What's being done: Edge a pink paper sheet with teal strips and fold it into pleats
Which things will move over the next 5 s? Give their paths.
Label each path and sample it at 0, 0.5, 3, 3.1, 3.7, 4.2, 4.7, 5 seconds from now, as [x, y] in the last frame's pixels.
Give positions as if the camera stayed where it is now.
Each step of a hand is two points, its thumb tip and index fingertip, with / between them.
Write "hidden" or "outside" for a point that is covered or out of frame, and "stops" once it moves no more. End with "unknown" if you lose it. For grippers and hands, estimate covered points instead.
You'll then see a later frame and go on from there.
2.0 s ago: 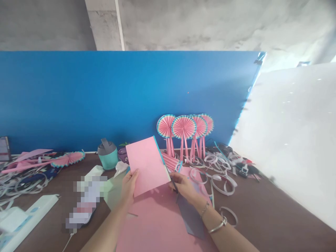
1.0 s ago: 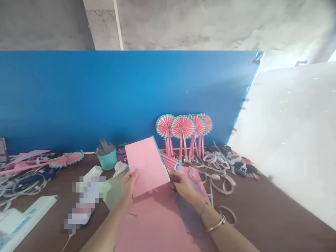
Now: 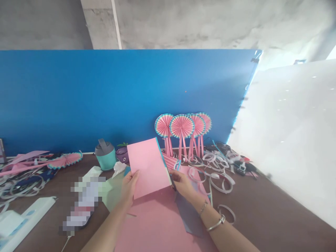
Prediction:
pink paper sheet with teal edge: [149, 167] [149, 167] [152, 169] [152, 169] [156, 191] [156, 183] [150, 186] [151, 174]
black-handled scissors: [171, 178] [171, 177] hidden [174, 173] [185, 169] [187, 165] [182, 170] [179, 171]
left hand: [141, 170]/[142, 171] [142, 170]/[142, 170] [144, 172]/[145, 172] [144, 172]/[145, 172] [150, 183]/[150, 184] [142, 176]/[145, 180] unknown

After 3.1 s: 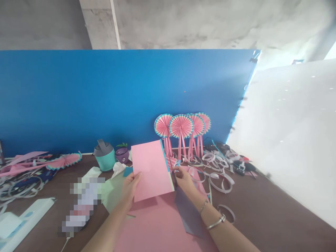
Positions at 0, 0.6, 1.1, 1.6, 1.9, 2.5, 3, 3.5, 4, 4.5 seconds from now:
pink paper sheet with teal edge: [152, 169] [156, 191] [156, 183] [150, 187] [151, 174] [143, 167] [143, 168] [143, 167] [143, 167] [141, 165]
black-handled scissors: [173, 173] [185, 169] [187, 165] [181, 170] [178, 171] [170, 178] [170, 177] [170, 177] [170, 176] [190, 165]
left hand: [143, 172]/[144, 172] [149, 183]/[150, 184] [141, 176]/[145, 180] unknown
right hand: [171, 176]/[170, 171] [177, 167]/[179, 163] [180, 164]/[183, 161] [176, 167]/[179, 166] [173, 169]/[176, 166] [164, 181]/[166, 179] [164, 181]/[165, 179] [163, 181]/[165, 179] [164, 179]/[167, 176] [192, 169]/[194, 166]

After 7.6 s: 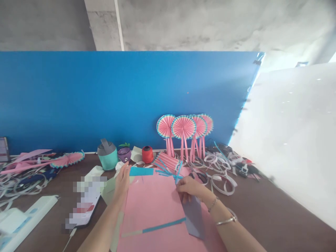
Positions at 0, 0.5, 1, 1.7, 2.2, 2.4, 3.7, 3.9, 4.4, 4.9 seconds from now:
pink paper sheet with teal edge: [153, 202] [155, 199] [159, 191] [158, 166] [162, 171] [175, 173] [161, 220] [161, 221] [161, 225] [161, 226]
left hand: [129, 166]/[129, 162] [131, 168]/[131, 164] [147, 177]/[145, 175] [148, 171]/[147, 170] [153, 186]/[159, 180] [152, 196]/[163, 181] [158, 191]/[153, 193] [158, 189]/[156, 192] [158, 190]/[158, 193] [158, 192]/[159, 195]
right hand: [178, 192]/[179, 195] [178, 189]/[179, 190] [178, 173]/[177, 173] [175, 178]/[175, 177] [179, 174]/[181, 179] [183, 172]/[187, 176] [170, 183]/[165, 185] [167, 185]/[162, 189] [165, 187]/[162, 192] [166, 187]/[164, 192]

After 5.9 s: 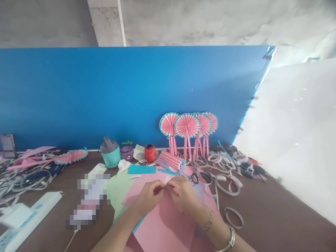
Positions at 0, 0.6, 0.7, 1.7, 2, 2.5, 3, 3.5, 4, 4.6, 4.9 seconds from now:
pink paper sheet with teal edge: [165, 225] [166, 226] [165, 226] [167, 221] [166, 220] [167, 225] [170, 221] [163, 211] [159, 209] stops
black-handled scissors: [199, 174] [199, 174] [199, 174] [199, 174] [199, 174] [199, 174] [199, 174] [199, 174] [198, 173] [194, 184] [194, 184]
thin white tape roll: hidden hidden hidden hidden hidden hidden hidden hidden hidden [196, 163] [198, 170]
left hand: [163, 192]/[162, 195] [164, 192]/[163, 196] [164, 192]/[164, 195] [164, 193]/[160, 196] [162, 192]/[159, 195] [163, 200]/[163, 199] [163, 194]/[161, 193] [146, 186]/[152, 181] [141, 180]/[148, 177] [145, 177]/[150, 174] [145, 177]/[151, 175]
right hand: [169, 186]/[169, 193] [171, 189]/[170, 193] [172, 189]/[170, 192] [175, 179]/[176, 179] [179, 173]/[178, 175] [192, 166]/[191, 166] [182, 186]/[181, 188] [181, 181]/[182, 183] [197, 173]/[195, 176] [204, 169]/[200, 171] [201, 178]/[202, 182]

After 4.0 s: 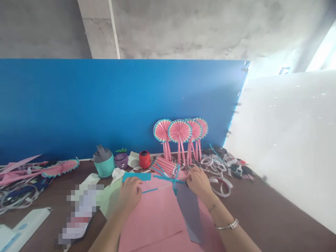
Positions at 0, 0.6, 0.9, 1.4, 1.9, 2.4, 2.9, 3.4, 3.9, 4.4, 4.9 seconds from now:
black-handled scissors: [188, 177] [184, 188] stops
thin white tape roll: hidden [189, 167] [192, 174] [189, 170] [168, 173] [161, 180] [159, 182] [159, 181] [162, 179] [162, 182] [184, 172]
left hand: [136, 188]/[142, 185] [140, 185]/[145, 181] [140, 185]/[145, 182] [140, 185]/[147, 182] [148, 186]/[154, 176] [154, 189]/[155, 176] [151, 184]/[151, 176] [150, 185]/[152, 176] [153, 190]/[158, 180] [152, 186]/[156, 182] [149, 186]/[152, 180]
right hand: [191, 178]/[189, 181] [197, 173]/[194, 175] [194, 182]/[196, 186] [192, 162]/[195, 171] [168, 183]/[166, 186] [169, 193]/[157, 195] [170, 196]/[158, 195] [166, 188]/[164, 191] [165, 190]/[162, 193] [164, 191]/[160, 194] [183, 175]/[178, 174]

